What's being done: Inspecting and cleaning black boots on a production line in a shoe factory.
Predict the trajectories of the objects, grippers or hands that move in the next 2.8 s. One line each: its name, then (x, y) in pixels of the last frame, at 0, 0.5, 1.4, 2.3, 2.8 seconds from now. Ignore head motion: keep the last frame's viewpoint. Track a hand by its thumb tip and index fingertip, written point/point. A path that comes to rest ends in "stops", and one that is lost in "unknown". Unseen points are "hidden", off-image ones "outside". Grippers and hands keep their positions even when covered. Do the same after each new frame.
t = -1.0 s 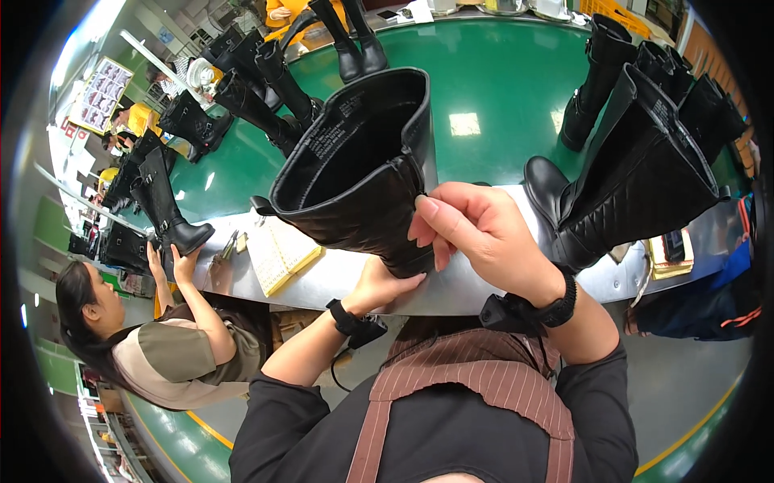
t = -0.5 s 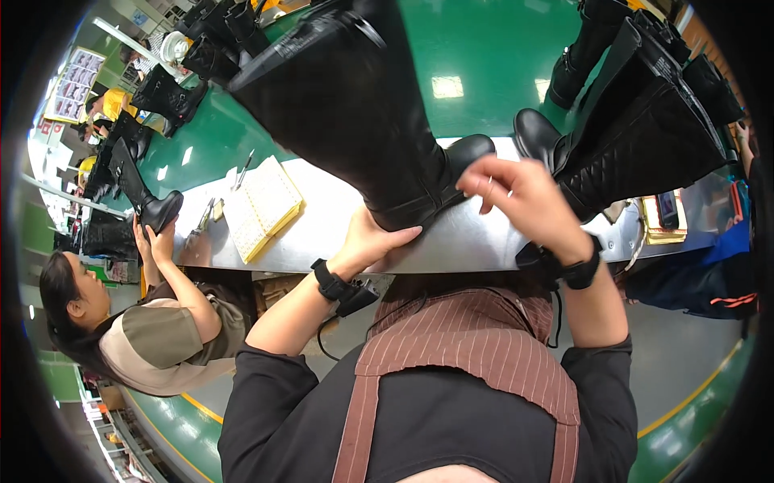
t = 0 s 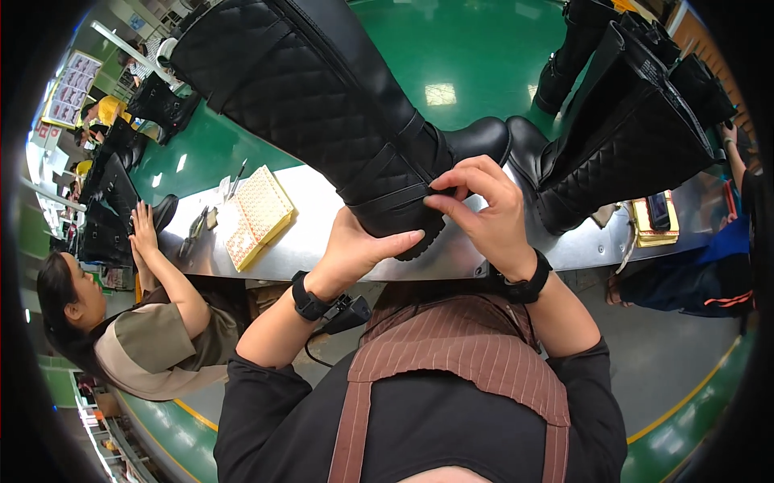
tall black quilted boot: (342, 135) (351, 139) (290, 156) (324, 113) (341, 123)
left hand: (423, 237)/(416, 195) (426, 238)/(418, 204) (360, 219)/(344, 195) (425, 204)/(408, 160) (473, 236)/(460, 181)
right hand: (431, 204)/(438, 185) (443, 189)/(453, 184) (588, 223)/(594, 233) (627, 188)/(638, 187) (535, 237)/(555, 216)

